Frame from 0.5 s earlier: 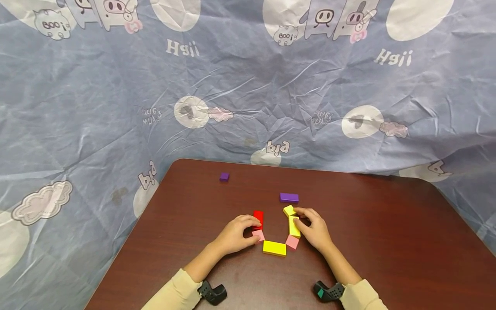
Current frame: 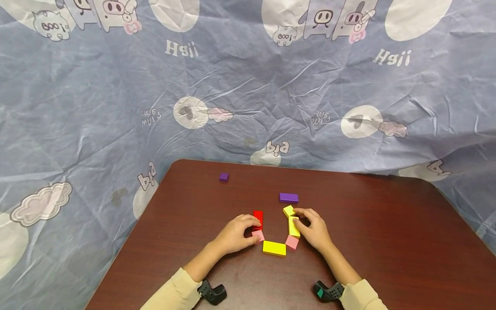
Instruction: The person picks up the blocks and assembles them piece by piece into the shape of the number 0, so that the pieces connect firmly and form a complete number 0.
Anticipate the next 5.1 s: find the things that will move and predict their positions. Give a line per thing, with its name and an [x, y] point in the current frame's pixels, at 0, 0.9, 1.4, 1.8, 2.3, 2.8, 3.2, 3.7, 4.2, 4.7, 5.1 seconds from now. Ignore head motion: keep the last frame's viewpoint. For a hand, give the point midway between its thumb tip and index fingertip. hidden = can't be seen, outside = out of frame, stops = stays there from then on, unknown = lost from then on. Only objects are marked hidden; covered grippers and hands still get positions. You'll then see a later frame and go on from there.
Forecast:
small purple square block: [224, 177] [224, 177] [226, 174] [228, 176] [247, 186] [263, 200] [265, 205] stops
left hand: [265, 230] [234, 177] [234, 175] [236, 177] [256, 188] [272, 202] [275, 207] [273, 208] [268, 205] [264, 210] [264, 210]

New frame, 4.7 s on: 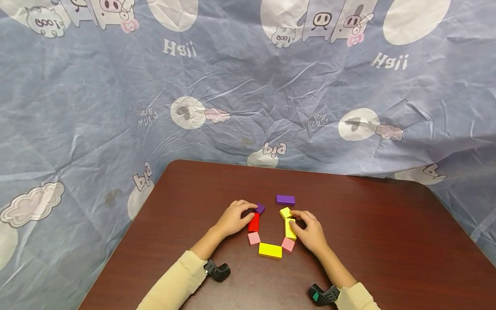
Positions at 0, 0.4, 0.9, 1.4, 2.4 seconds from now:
right hand: [296, 218] [296, 212] [292, 198] [287, 197] unknown

